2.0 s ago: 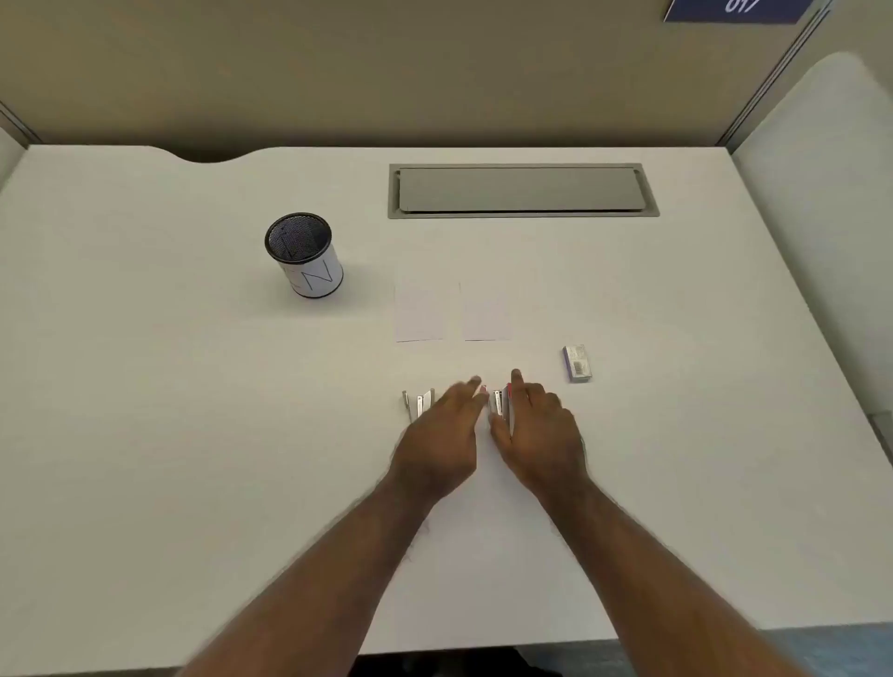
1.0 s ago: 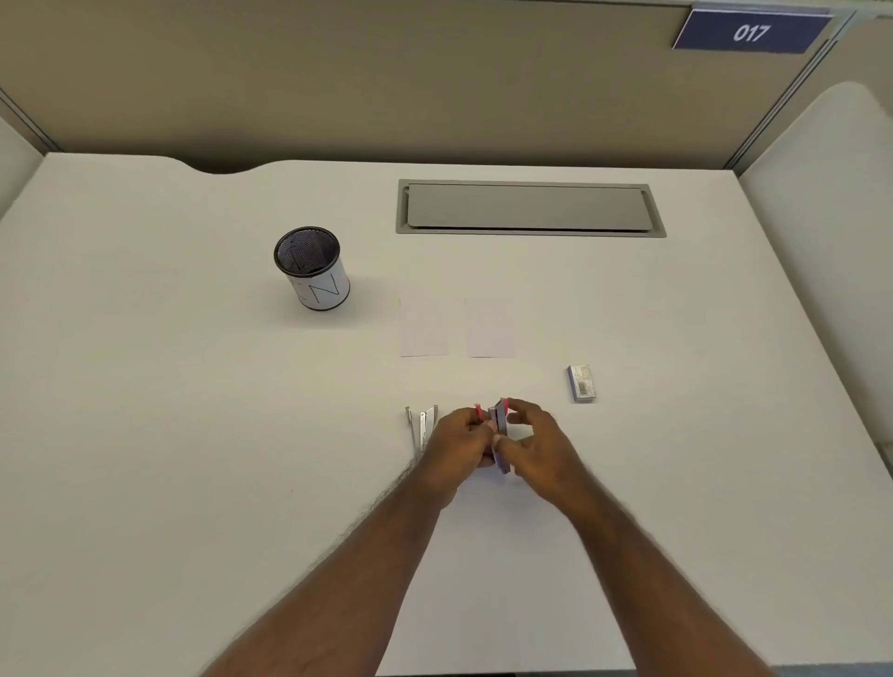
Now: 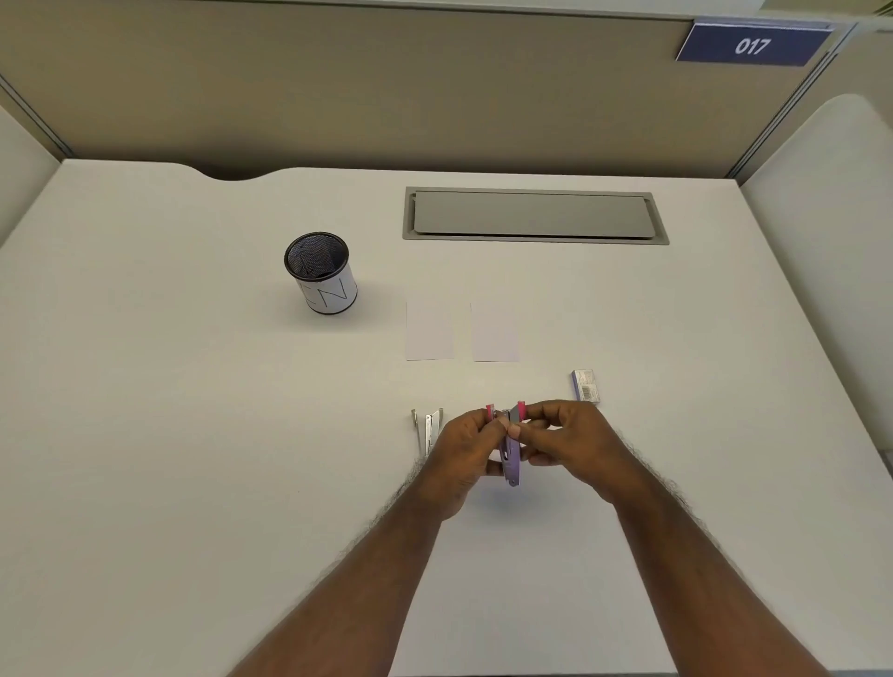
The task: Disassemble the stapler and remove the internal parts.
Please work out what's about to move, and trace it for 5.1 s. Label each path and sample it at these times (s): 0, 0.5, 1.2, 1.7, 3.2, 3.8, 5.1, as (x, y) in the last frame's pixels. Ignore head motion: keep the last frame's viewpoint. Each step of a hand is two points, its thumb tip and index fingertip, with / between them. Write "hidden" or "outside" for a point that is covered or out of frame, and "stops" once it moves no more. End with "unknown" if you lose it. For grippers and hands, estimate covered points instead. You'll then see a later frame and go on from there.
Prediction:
pink and silver stapler: (511, 444) (505, 429) (489, 434) (492, 435) (484, 438) (487, 435) (491, 450)
left hand: (506, 419)/(524, 420) (487, 388)/(501, 392) (486, 377)/(502, 367) (486, 380)/(512, 361) (482, 379)/(502, 363) (482, 374)/(503, 354) (493, 393)/(510, 370)
right hand: (508, 425)/(508, 414) (525, 408)/(534, 403) (491, 477)/(502, 448) (507, 393)/(503, 364) (497, 422)/(493, 409) (501, 409)/(494, 385) (497, 417)/(494, 417)

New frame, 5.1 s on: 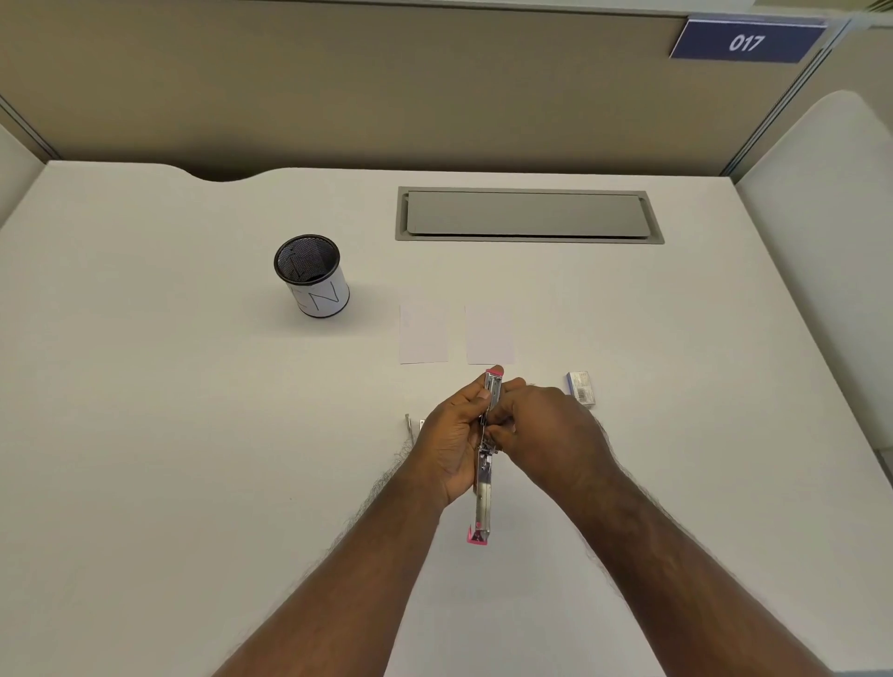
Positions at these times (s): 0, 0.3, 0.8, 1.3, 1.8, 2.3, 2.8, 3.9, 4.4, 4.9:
pink and silver stapler: (486, 455) (484, 462) (485, 458) (487, 459) (485, 460) (485, 466) (483, 464) (504, 462) (499, 458) (489, 478)
thin metal stapler insert: hidden hidden hidden hidden hidden hidden (499, 442) hidden hidden (555, 422)
left hand: (487, 397)/(504, 374) (487, 407)/(503, 382) (486, 402)/(505, 382) (489, 403)/(507, 381) (487, 406)/(505, 385) (488, 415)/(506, 392) (482, 411)/(497, 387) (490, 409)/(501, 393) (486, 403)/(494, 389) (429, 389)/(440, 370)
right hand: (491, 423)/(488, 422) (489, 431)/(489, 437) (492, 437)/(497, 441) (491, 433)/(486, 430) (491, 428)/(486, 427) (490, 441)/(490, 445) (501, 446)/(507, 447) (493, 485)/(515, 483) (493, 474)/(506, 487) (545, 418)/(526, 409)

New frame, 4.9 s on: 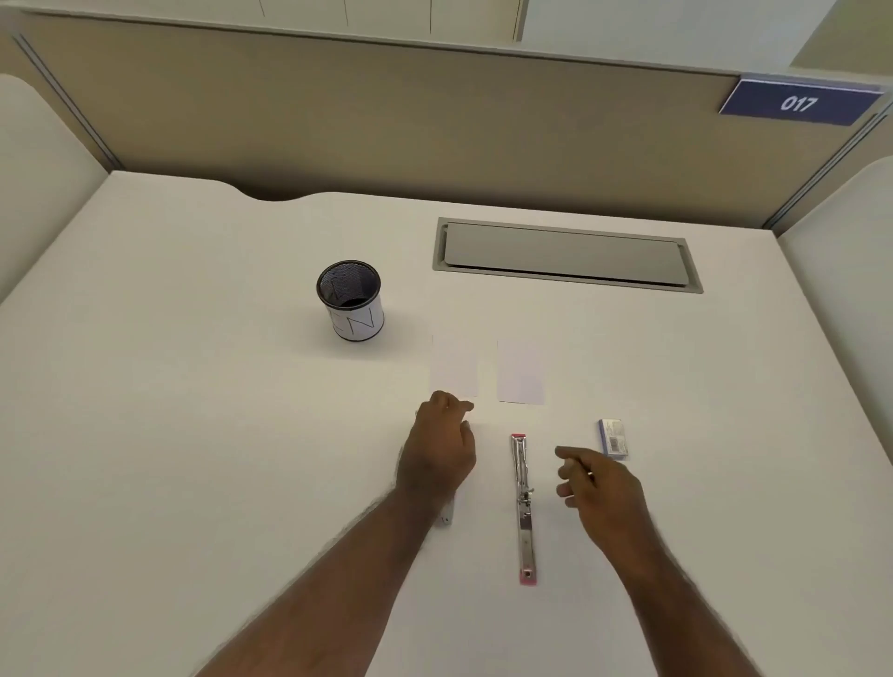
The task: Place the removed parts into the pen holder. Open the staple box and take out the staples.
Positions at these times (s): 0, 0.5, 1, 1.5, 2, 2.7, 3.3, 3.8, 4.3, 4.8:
small staple box: (613, 438) (613, 438) (613, 438) (613, 438) (613, 438) (613, 438) (613, 438) (610, 429) (605, 424) (597, 420)
thin metal stapler insert: (587, 472) (461, 364) hidden hidden hidden hidden hidden hidden hidden hidden
left hand: (458, 425)/(470, 405) (376, 413)/(367, 368) (350, 399)/(332, 358) (350, 404)/(336, 365) (351, 404)/(338, 367) (406, 442)/(399, 402) (559, 477)/(570, 447) (606, 470)/(618, 445) (598, 428)/(605, 409) (598, 416)/(600, 401)
right hand: (577, 467)/(557, 455) (438, 371)/(433, 370) (348, 299)/(346, 299) (338, 292)/(336, 295) (343, 290)/(341, 292) (478, 413)/(476, 414) (612, 475)/(611, 468) (615, 445)/(622, 441) (606, 440)/(623, 433) (598, 441)/(614, 429)

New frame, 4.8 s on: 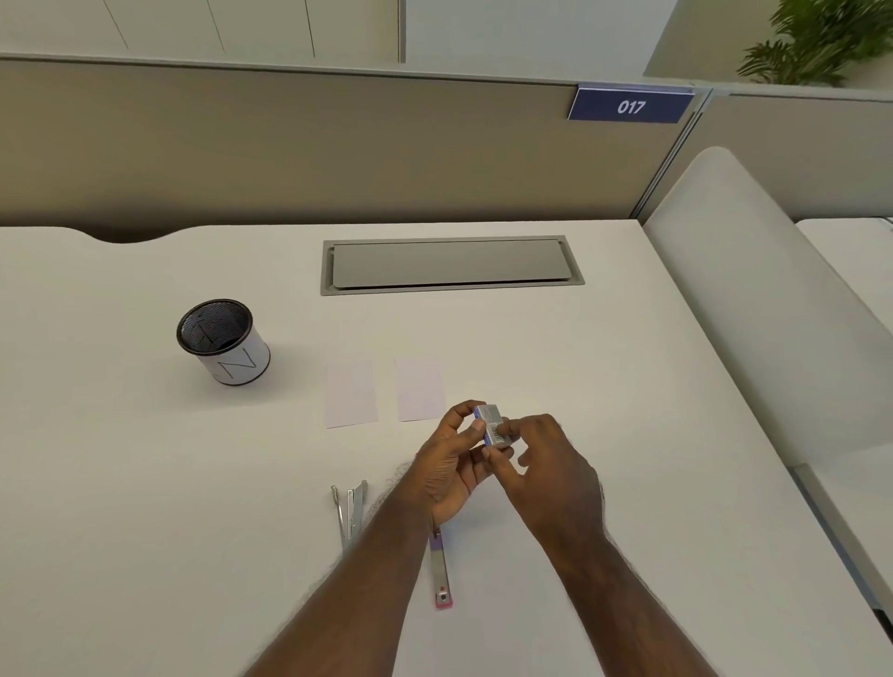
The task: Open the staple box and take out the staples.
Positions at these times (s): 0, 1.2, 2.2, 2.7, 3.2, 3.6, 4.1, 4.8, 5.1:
small staple box: (493, 426) (474, 418) (481, 412) (475, 415) (474, 419) (473, 416) (479, 420) stops
left hand: (487, 423)/(490, 407) (466, 409)/(474, 395) (476, 392)/(475, 395) (465, 395)/(466, 397) (462, 403)/(464, 401) (459, 399)/(461, 395) (469, 402)/(468, 406) stops
right hand: (488, 449)/(502, 433) (491, 445)/(493, 437) (496, 440)/(497, 431) (492, 449)/(491, 431) (489, 457)/(489, 446) (490, 459)/(483, 450) (497, 428)/(499, 438) (493, 440)/(506, 449) (497, 442)/(513, 451)

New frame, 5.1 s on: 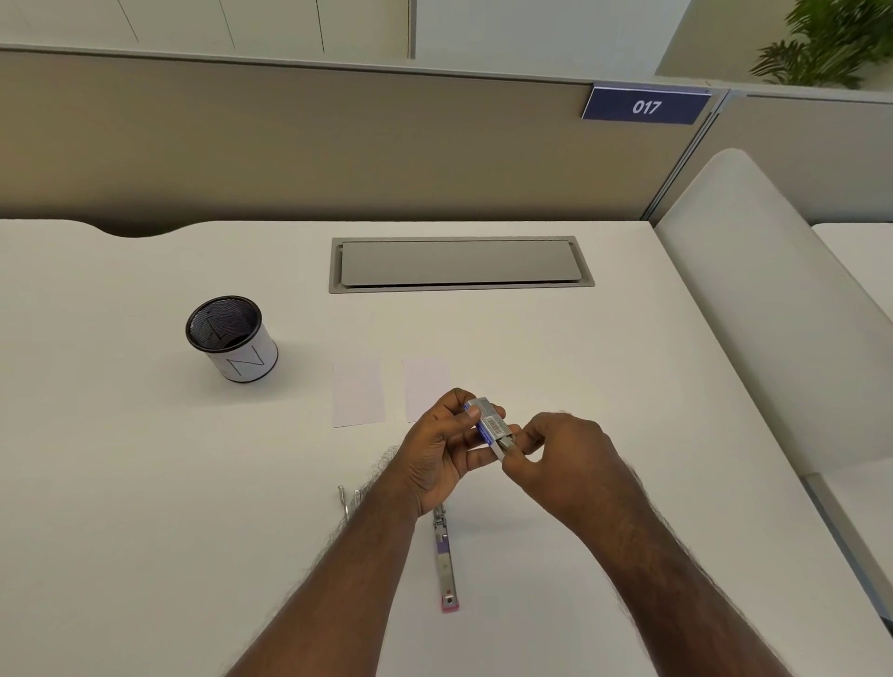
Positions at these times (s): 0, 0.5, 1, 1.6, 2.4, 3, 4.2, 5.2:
small staple box: (491, 424) (491, 425) (495, 425) (505, 466) (503, 475) (497, 475) (501, 447) (504, 447)
strip of staples: hidden (513, 441) (517, 439) (516, 426) (519, 435) (516, 440) (501, 414) (504, 412)
left hand: (481, 409)/(483, 410) (477, 409)/(481, 408) (484, 407)/(489, 398) (514, 417)/(527, 427) (516, 430)/(531, 436) (515, 432)/(532, 441) (496, 410)/(511, 413) (498, 408)/(513, 414)
right hand: (507, 446)/(523, 456) (509, 448)/(526, 451) (519, 456)/(516, 423) (516, 439)/(511, 413) (517, 446)/(512, 429) (517, 450)/(511, 424) (516, 477)/(503, 466) (512, 492)/(521, 465)

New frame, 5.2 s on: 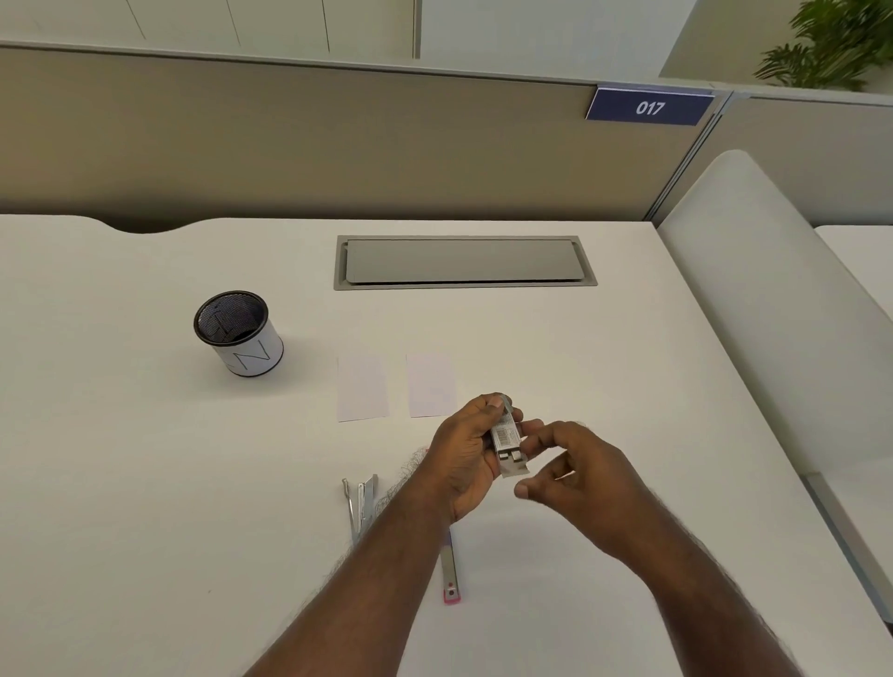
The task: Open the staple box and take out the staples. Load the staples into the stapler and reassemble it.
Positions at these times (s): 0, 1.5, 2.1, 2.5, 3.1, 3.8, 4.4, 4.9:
pink and silver stapler: (448, 547) (448, 547) (448, 547) (448, 547) (448, 547) (448, 547) (428, 523) (429, 521)
strip of staples: (507, 406) (493, 415) hidden hidden hidden (447, 482) (443, 480) (440, 478)
left hand: (501, 402)/(516, 408) (489, 411)/(501, 407) (458, 432)/(464, 440) (455, 454)/(464, 469) (450, 471)/(451, 488) (417, 514)/(425, 499) (425, 507)/(438, 506) (436, 500)/(437, 501)
right hand: (514, 483)/(523, 457) (520, 464)/(528, 431) (516, 446)/(519, 416) (456, 473)/(452, 450) (448, 485)/(440, 467) (446, 488)/(440, 476) stops

